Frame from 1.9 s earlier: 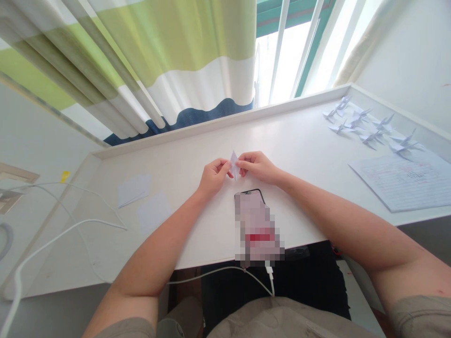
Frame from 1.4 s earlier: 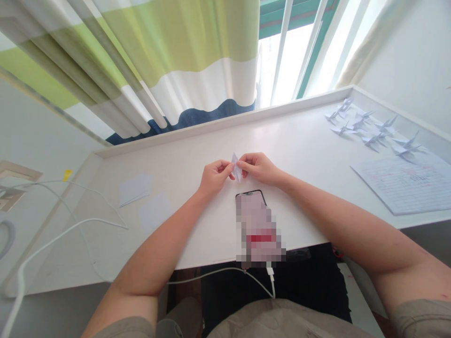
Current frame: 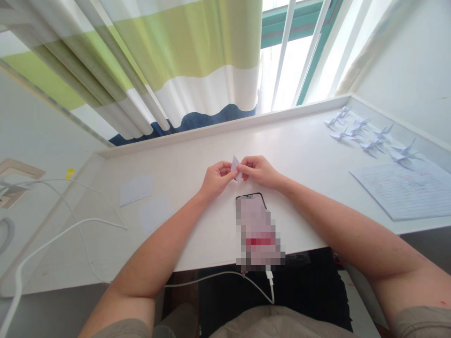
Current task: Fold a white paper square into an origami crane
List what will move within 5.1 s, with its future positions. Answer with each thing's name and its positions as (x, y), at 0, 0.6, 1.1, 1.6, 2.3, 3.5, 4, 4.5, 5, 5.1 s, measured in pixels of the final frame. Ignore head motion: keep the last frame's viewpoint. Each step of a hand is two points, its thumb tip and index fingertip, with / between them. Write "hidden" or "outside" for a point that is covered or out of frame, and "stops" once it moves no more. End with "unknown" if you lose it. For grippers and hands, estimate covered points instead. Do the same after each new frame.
left hand: (243, 172)/(236, 169) (240, 169)/(235, 170) (239, 171)/(235, 173) (236, 170)/(232, 171) (233, 167)/(232, 170) (234, 166)/(231, 169) (235, 166)/(232, 169) (239, 166)/(236, 172) (230, 157)/(233, 166) (232, 158)/(234, 165)

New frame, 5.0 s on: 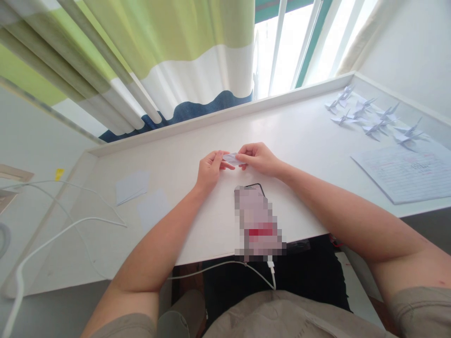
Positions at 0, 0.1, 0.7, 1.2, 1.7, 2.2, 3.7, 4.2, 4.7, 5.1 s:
left hand: (226, 148)/(230, 157) (228, 149)/(230, 156) (234, 157)/(231, 163) (236, 159)/(232, 163) (238, 161)/(233, 167) (238, 161)/(233, 166) (232, 159)/(222, 151) (229, 160)/(230, 161) (228, 165)/(234, 163) (228, 167)/(234, 168)
right hand: (230, 158)/(238, 161) (231, 153)/(238, 159) (230, 162)/(238, 166) (231, 159)/(242, 169) (235, 158)/(237, 161) (237, 154)/(239, 163) (231, 161)/(239, 165) (236, 158)/(236, 161) (239, 161)/(238, 165) (239, 166)/(238, 169)

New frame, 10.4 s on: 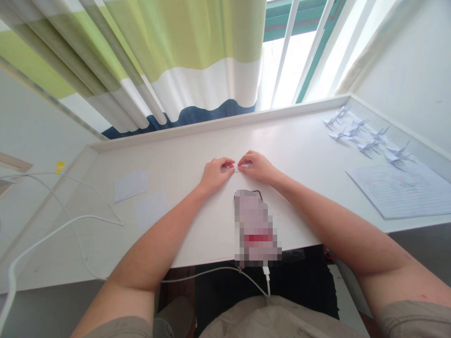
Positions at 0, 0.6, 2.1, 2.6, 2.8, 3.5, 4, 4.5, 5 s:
left hand: (233, 170)/(235, 164) (233, 169)/(234, 161) (236, 174)/(239, 174) (236, 174)/(238, 175) (236, 173)/(238, 174) (235, 173)/(238, 176) (235, 173)/(238, 177) (235, 173)/(239, 176) (233, 170)/(237, 173)
right hand: (240, 167)/(237, 169) (237, 167)/(233, 165) (241, 173)/(236, 174) (241, 173)/(237, 174) (242, 173)/(236, 174) (241, 173)/(239, 177) (241, 173)/(239, 178) (238, 172)/(238, 177) (239, 169)/(238, 172)

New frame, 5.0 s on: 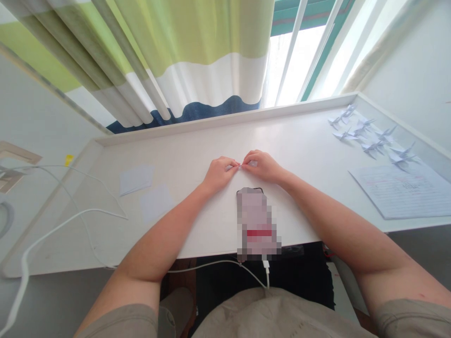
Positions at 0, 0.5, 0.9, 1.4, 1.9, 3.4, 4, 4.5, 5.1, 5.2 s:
left hand: (237, 167)/(240, 171) (238, 167)/(243, 165) (237, 168)/(243, 168) (237, 169)/(241, 170) (229, 168)/(235, 166) (232, 168)/(233, 171) (234, 169)/(235, 172) (231, 168)/(230, 171) (230, 169)/(231, 165) (230, 170)/(231, 164)

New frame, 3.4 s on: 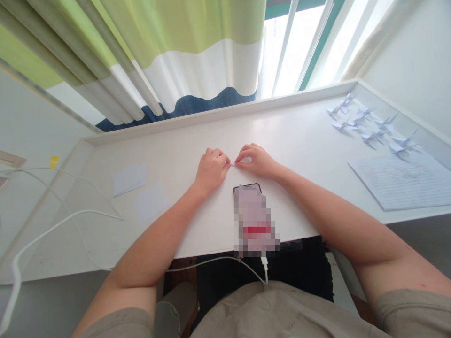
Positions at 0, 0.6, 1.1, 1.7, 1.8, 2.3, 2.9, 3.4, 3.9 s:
left hand: (228, 163)/(229, 167) (230, 165)/(231, 168) (226, 164)/(226, 167) (226, 165)/(226, 161) (226, 166)/(226, 160) (227, 165)/(228, 155) (228, 164)/(231, 157) (229, 166)/(235, 160) (228, 163)/(231, 157)

